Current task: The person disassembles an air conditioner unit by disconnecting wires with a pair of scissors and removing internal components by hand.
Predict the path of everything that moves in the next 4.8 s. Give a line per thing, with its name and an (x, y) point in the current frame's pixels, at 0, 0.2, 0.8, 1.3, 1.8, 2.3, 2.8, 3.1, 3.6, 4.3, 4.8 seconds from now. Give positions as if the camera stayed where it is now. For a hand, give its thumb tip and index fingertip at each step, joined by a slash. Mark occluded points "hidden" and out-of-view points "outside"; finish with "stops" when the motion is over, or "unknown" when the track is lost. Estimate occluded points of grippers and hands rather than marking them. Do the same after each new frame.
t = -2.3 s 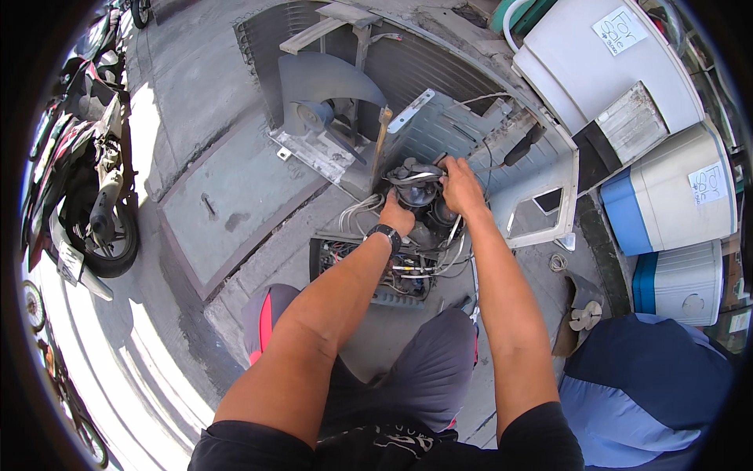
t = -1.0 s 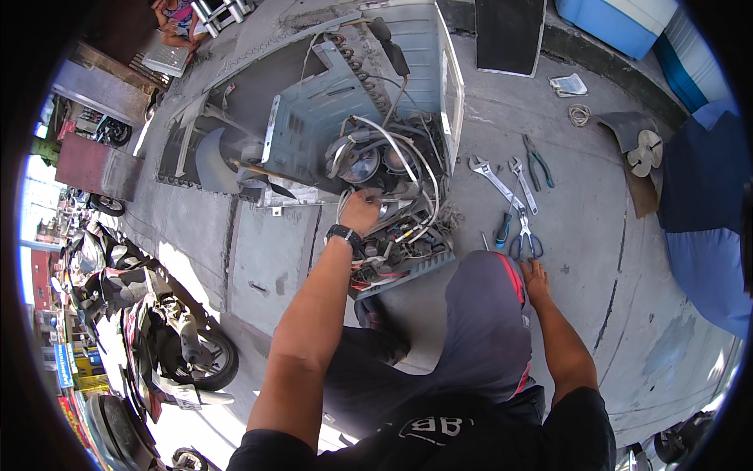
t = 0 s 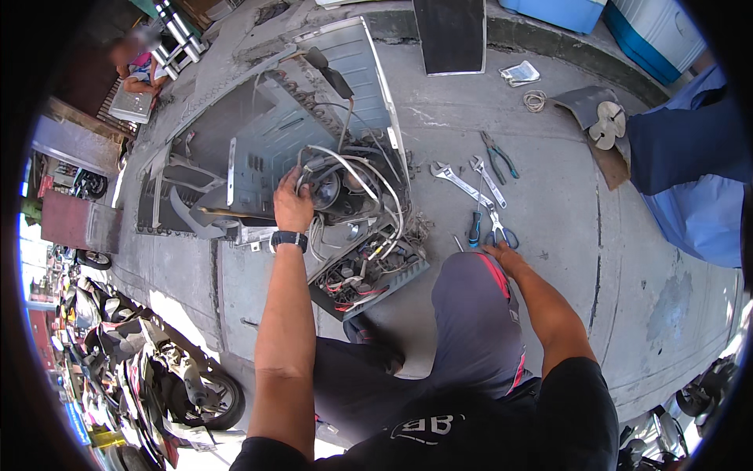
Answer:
blue-handled scissors: (499, 230) (499, 230) (499, 230) (501, 228) (502, 235) (357, 235) (321, 223) (315, 221) (311, 213) (313, 213) (357, 246)
left hand: (304, 184)/(298, 164) (306, 183)/(302, 166) (304, 181)/(299, 168) (309, 178)/(302, 165) (313, 181)/(307, 165) (308, 180)/(311, 164) (308, 177)/(311, 166) (309, 174)/(309, 167) (311, 156)/(304, 159) (307, 161)/(308, 166) (327, 158)/(324, 155)
right hand: (502, 259)/(486, 249) (496, 256)/(483, 246) (494, 257)/(486, 246) (496, 250)/(507, 233) (507, 244)/(513, 223) (365, 228)/(367, 228) (322, 211)/(327, 213) (316, 206)/(319, 208) (308, 203)/(309, 200) (310, 209)/(318, 209) (359, 242)/(368, 237)

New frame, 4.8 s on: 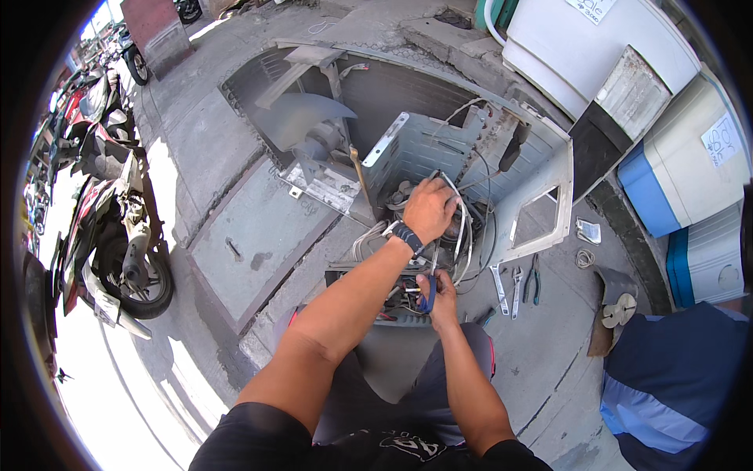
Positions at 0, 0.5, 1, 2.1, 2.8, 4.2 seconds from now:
blue-handled scissors: (429, 284) (440, 298) (436, 298) (385, 365) (345, 409) (290, 388)
left hand: (456, 201)/(453, 196) (445, 203)/(440, 177) (441, 204)/(438, 188) (430, 227)/(430, 212) (380, 256)/(388, 243) (404, 247)/(407, 243)
right hand: (419, 276)/(424, 276) (428, 292)/(434, 294) (424, 288)/(430, 288) (374, 354)/(379, 364) (329, 400)/(338, 403) (281, 378)/(287, 386)

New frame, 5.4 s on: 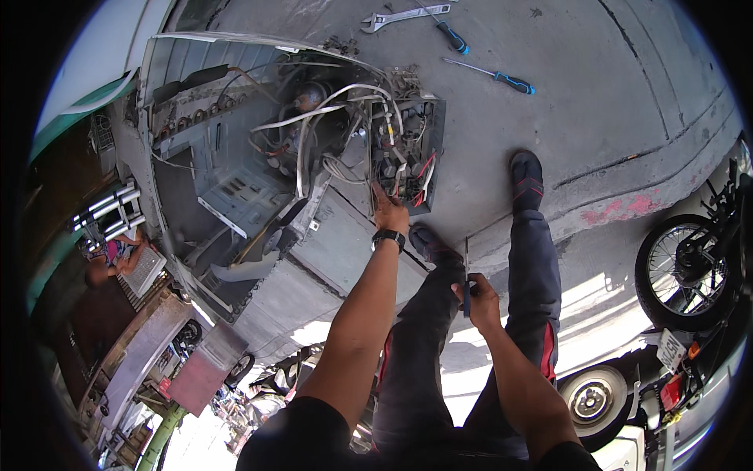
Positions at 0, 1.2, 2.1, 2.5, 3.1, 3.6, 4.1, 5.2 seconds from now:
blue-handled scissors: (466, 283) (430, 281) (426, 286) (428, 288) (428, 290) stops
left hand: (397, 197)/(374, 185) (389, 172)/(370, 158) (362, 178)/(361, 176) (376, 185)/(369, 180) (432, 206)/(421, 181) (398, 205)/(384, 186) (381, 211)/(372, 191) (402, 211)/(396, 211)
right hand: (454, 286)/(464, 283) (423, 285)/(433, 280) (417, 287)/(427, 283) (419, 290)/(427, 285) (420, 289)/(428, 284) stops

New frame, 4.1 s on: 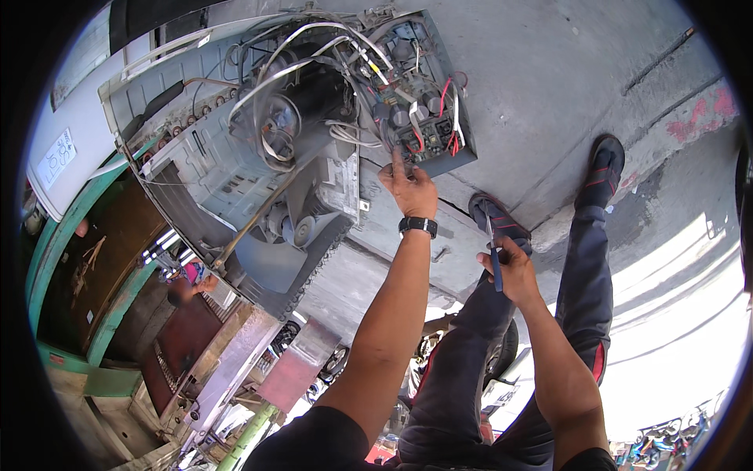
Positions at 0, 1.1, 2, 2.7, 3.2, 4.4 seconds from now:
blue-handled scissors: (494, 257) (500, 258) (527, 228) (543, 109) (536, 109) (498, 87)
metal control box with circuit board and wires: (414, 99) (413, 100) (391, 92) (389, 90) (376, 93) (365, 111)
left hand: (414, 169)/(395, 146) (445, 165)/(441, 167) (426, 173)/(429, 167) (408, 171)/(425, 160) (377, 178)/(399, 162) (356, 194)/(375, 182)
right hand: (480, 257)/(492, 250) (485, 257)/(497, 252) (513, 236)/(532, 230) (556, 123)/(559, 106) (548, 133)/(550, 120) (504, 52)/(498, 50)

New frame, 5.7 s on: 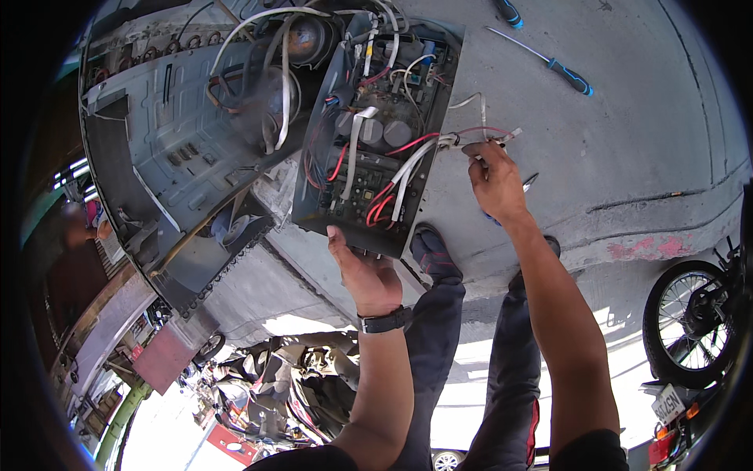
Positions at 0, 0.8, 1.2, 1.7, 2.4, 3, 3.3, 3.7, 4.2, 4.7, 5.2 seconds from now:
metal control box with circuit board and wires: (376, 139) (376, 133) (378, 139) (384, 138) (412, 148) stops
silver cylindrical capacitor with leads: (499, 146) (499, 166) stops
left hand: (327, 231)/(345, 216) (331, 230)/(345, 210) (334, 232)/(346, 216) (372, 223)/(368, 214) (442, 231)/(394, 221) (425, 228)/(387, 216) (412, 231)/(376, 215) (405, 232)/(376, 218) (410, 234)/(382, 217) (414, 238)/(392, 217) (399, 227)/(384, 210)
right hand: (473, 165)/(469, 145) (447, 168)/(455, 146) (453, 153)/(452, 154) (471, 160)/(468, 161) (498, 160)/(492, 142) (501, 159)/(496, 152) (489, 168)/(486, 163) (484, 175)/(478, 168) (469, 189)/(469, 162) (442, 227)/(427, 213) (433, 231)/(426, 219)

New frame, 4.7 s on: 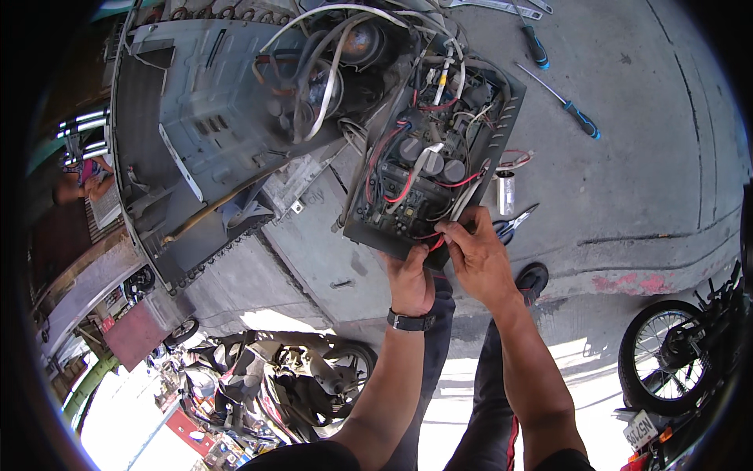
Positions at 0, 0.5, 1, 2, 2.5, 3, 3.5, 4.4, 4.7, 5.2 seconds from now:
metal control box with circuit board and wires: (433, 162) (436, 162) (438, 163) (455, 158) (454, 160) (453, 162) (457, 163) (456, 162) (454, 163) (448, 161)
left hand: (425, 247)/(407, 225) (414, 234)/(400, 217) (428, 235)/(410, 220) (455, 242)/(417, 228) (459, 242)/(422, 231) (457, 242)/(420, 229) (465, 244)/(424, 232) (462, 241)/(419, 227) (457, 242)/(416, 226) (453, 239)/(423, 225)
right hand: (454, 241)/(444, 225) (447, 243)/(442, 230) (450, 246)/(446, 227) (467, 310)/(473, 297) (474, 307)/(479, 296) (473, 307)/(475, 297) (470, 306)/(473, 297) (472, 305)/(474, 295) stops

